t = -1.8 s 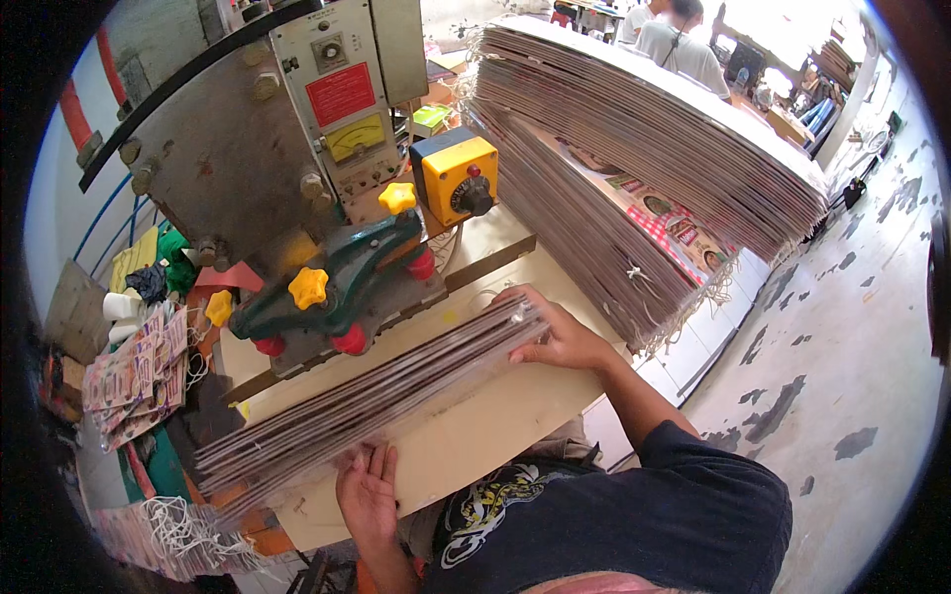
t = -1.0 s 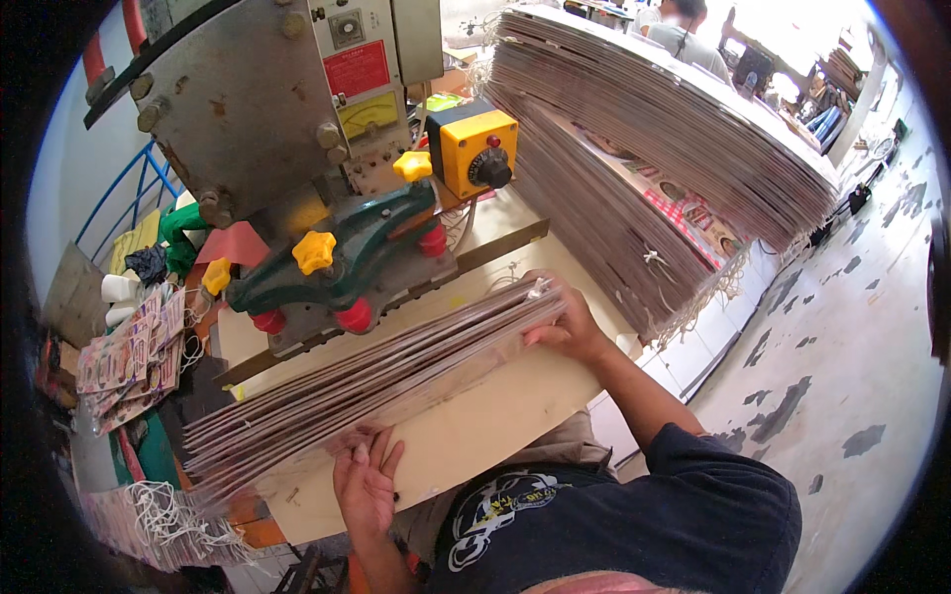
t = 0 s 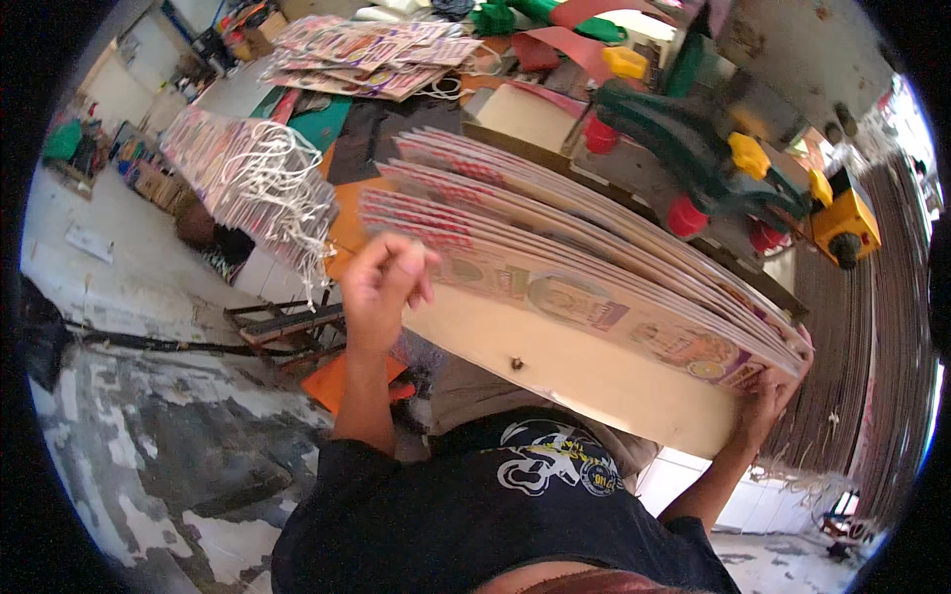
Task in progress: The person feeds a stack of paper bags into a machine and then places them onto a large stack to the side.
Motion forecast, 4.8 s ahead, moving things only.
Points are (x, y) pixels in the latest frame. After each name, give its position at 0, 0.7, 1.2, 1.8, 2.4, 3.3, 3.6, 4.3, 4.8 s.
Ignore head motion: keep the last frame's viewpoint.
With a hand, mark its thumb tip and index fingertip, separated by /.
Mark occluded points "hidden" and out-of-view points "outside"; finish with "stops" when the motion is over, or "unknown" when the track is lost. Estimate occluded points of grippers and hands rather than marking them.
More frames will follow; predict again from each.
dark translucent plastic sheets: (386, 137) (386, 137) (386, 137) (386, 137) (400, 127) (425, 100) (412, 74) (405, 76) (398, 75)
left hand: (416, 251)/(425, 259) (365, 204)/(413, 143) (406, 220)/(415, 167) (362, 166)/(424, 162) (424, 165)/(446, 140) (399, 120)/(396, 109) (380, 56)/(369, 55) (373, 56)/(367, 58) (365, 46)/(357, 44)
right hand: (774, 375)/(802, 330) (769, 397)/(780, 342) (763, 396)/(779, 345) (789, 396)/(800, 347) (782, 398)/(797, 350) (785, 393)/(796, 345) stops

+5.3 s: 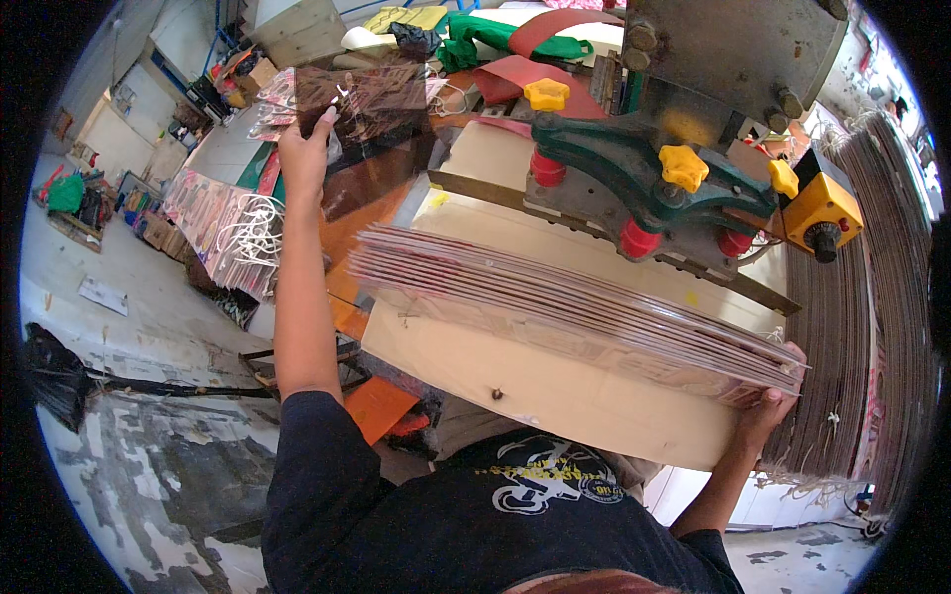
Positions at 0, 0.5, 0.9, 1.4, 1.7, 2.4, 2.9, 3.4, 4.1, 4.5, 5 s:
dark translucent plastic sheets: (367, 131) (368, 128) (399, 145) (405, 149) (411, 146) stops
clear plastic film scrap: hidden hidden (409, 129) (409, 129) (409, 129) (410, 135) (400, 124) (386, 119) (385, 116) (386, 114) (349, 137)
left hand: (332, 110)/(329, 109) (329, 108)/(326, 106) (351, 153)/(351, 148) (357, 153)/(335, 138) (391, 142)/(372, 128) (394, 154)/(375, 134) (378, 136)/(374, 136) (360, 139)/(361, 142) (360, 138)/(359, 135) (360, 134)/(358, 132) (341, 138)/(335, 138)

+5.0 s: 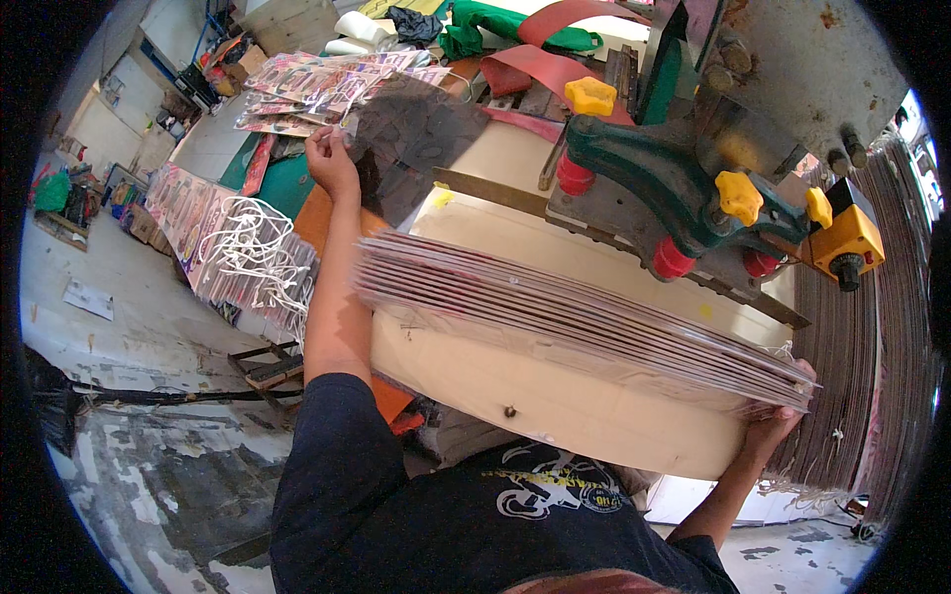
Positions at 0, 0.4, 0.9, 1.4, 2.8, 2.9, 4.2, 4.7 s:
clear plastic film scrap: (348, 128) (371, 111) (389, 107) (399, 99) (398, 96) (398, 96) (356, 118) (362, 117)
left hand: (336, 128)/(330, 127) (353, 120)/(350, 118) (378, 122)/(377, 115) (367, 113)/(366, 104) (365, 108)/(360, 93) (366, 108)/(361, 93) (347, 105)/(338, 99) (348, 107)/(336, 109)

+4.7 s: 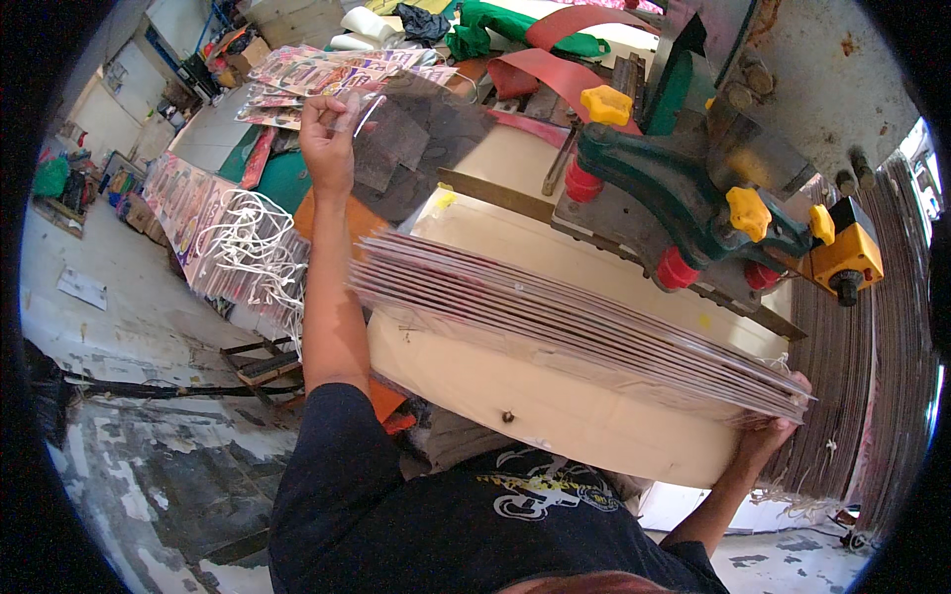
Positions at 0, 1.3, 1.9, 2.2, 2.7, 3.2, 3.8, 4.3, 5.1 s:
dark translucent plastic sheets: (416, 146) (416, 146) (416, 146) (415, 139) (414, 141) (420, 143) (412, 144) (418, 141) (434, 150)
left hand: (353, 103)/(340, 105) (340, 127)/(324, 115) (332, 126)/(283, 124) (363, 135)/(327, 117) (359, 141)/(331, 134) (374, 140)/(359, 130) (354, 138)/(333, 122) (357, 123)/(351, 100) (403, 151)/(391, 139)

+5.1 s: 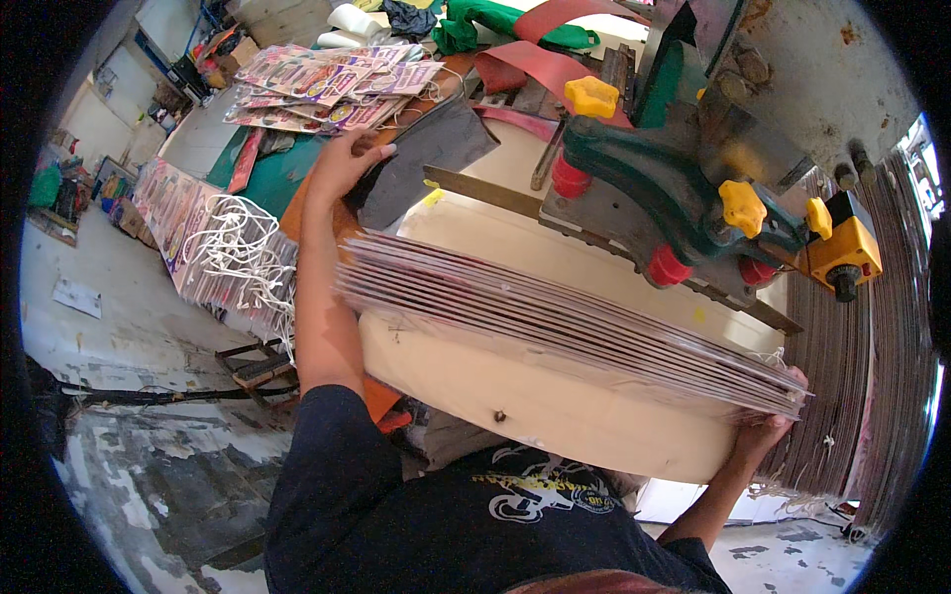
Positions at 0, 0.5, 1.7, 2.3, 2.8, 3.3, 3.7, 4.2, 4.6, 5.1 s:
dark translucent plastic sheets: (419, 148) (415, 154) (356, 124) (363, 135) (368, 138) (369, 137) (366, 143) (364, 140) (308, 133) (384, 122)
left hand: (390, 149)/(378, 137) (389, 158)/(371, 148) (347, 126)/(371, 114) (333, 129)/(357, 108) (325, 127)/(347, 102) (325, 125)/(348, 100) (324, 124)/(346, 98) (316, 123)/(338, 96) (300, 119)/(303, 91) (394, 143)/(387, 125)

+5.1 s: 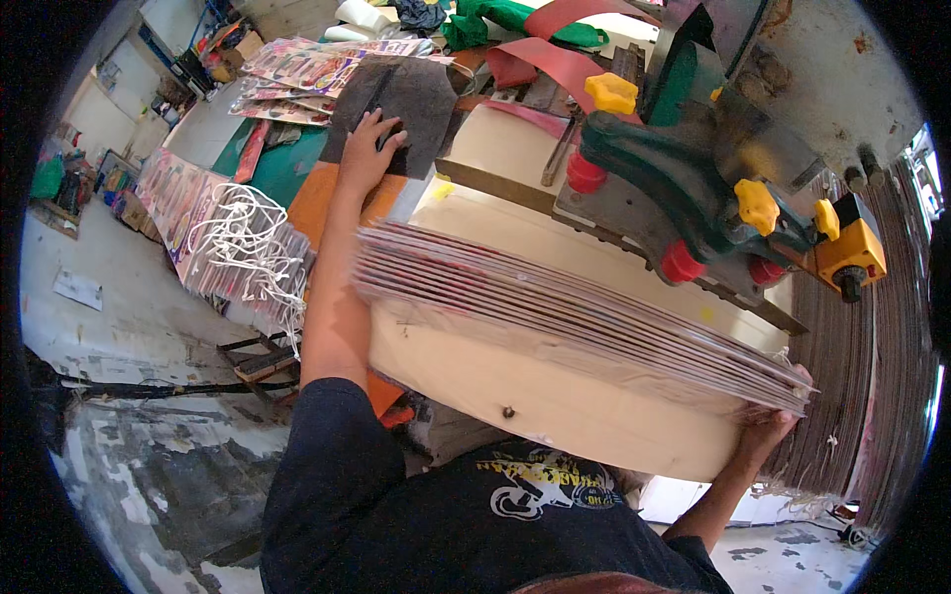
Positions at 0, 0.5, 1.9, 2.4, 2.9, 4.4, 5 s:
stack of printed paper bags: (580, 312) (577, 313) (579, 314) (583, 312) (587, 313) (605, 323) (601, 324)
dark translucent plastic sheets: (394, 114) (392, 116) (421, 106) (418, 112) (428, 63) (649, 27) hidden
left hand: (403, 136)/(396, 117) (351, 128)/(316, 132) (409, 131)/(411, 121) (382, 137)/(364, 139) (374, 77)/(363, 68) (626, 33)/(628, 23) (625, 33)/(617, 25)

